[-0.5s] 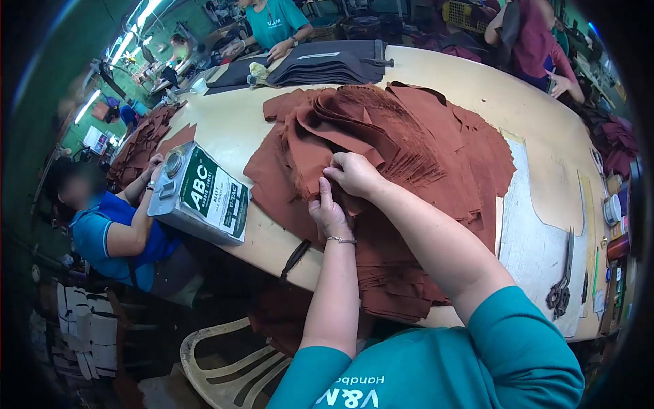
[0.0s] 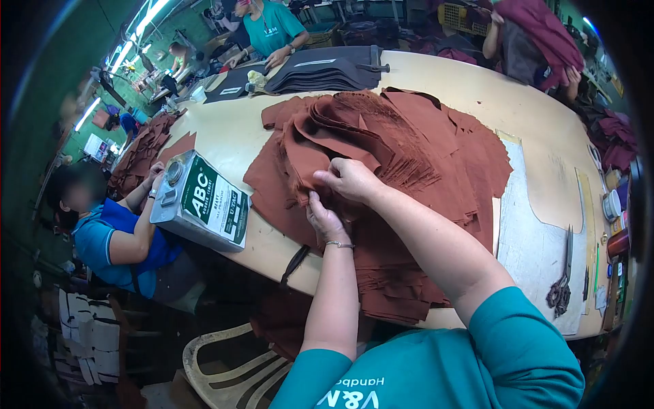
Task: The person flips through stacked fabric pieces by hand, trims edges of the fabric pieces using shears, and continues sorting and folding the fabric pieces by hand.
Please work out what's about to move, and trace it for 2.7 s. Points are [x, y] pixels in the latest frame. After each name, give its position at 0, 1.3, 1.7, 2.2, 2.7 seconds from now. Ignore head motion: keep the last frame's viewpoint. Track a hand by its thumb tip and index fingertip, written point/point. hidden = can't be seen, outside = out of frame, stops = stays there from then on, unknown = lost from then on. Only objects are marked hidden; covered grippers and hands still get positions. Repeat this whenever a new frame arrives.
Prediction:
left hand: [309, 193]/[315, 183] [304, 189]/[326, 191] [303, 193]/[313, 185] stops
right hand: [323, 176]/[334, 178] [339, 191]/[334, 184] [378, 193]/[378, 193] [323, 173]/[333, 172] [352, 206]/[353, 204]

